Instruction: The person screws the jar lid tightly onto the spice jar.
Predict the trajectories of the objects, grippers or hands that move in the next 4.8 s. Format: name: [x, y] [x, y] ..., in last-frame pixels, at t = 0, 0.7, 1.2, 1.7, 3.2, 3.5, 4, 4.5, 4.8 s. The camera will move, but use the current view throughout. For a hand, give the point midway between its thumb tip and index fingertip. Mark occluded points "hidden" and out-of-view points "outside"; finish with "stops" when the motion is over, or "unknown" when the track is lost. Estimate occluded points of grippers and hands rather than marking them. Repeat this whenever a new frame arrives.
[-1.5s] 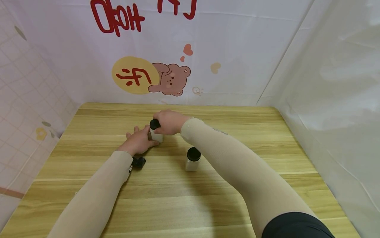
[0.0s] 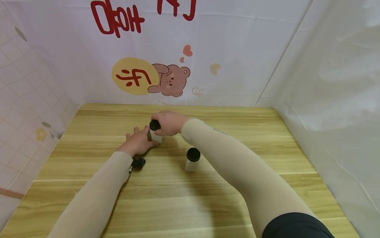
right hand: [153, 128] [154, 128] [155, 129] [154, 129] [154, 129] [154, 129] [154, 129] [155, 128] [161, 118]

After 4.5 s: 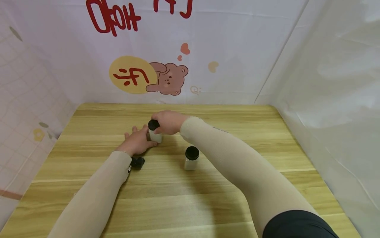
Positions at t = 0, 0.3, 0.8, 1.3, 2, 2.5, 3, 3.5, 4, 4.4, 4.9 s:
right hand: [153, 127] [159, 117] [186, 103] [212, 125] [220, 144] [222, 147] stops

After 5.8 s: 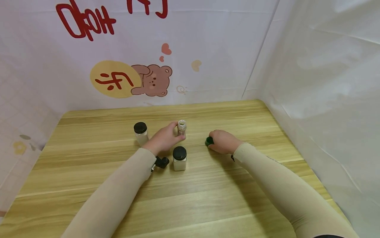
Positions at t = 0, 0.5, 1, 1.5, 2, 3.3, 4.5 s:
small green cap: [209, 141] [209, 141] [209, 141] [209, 141] [209, 141] [204, 129] [193, 121]
right hand: [211, 146] [211, 145] [211, 145] [210, 145] [211, 145] [205, 132] [196, 124]

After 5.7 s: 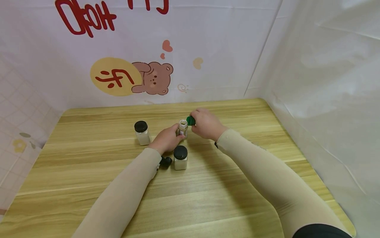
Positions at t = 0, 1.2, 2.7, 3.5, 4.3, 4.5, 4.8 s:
small green cap: [191, 120] [187, 120] [183, 122] stops
right hand: [193, 123] [187, 120] [181, 122] [181, 123] stops

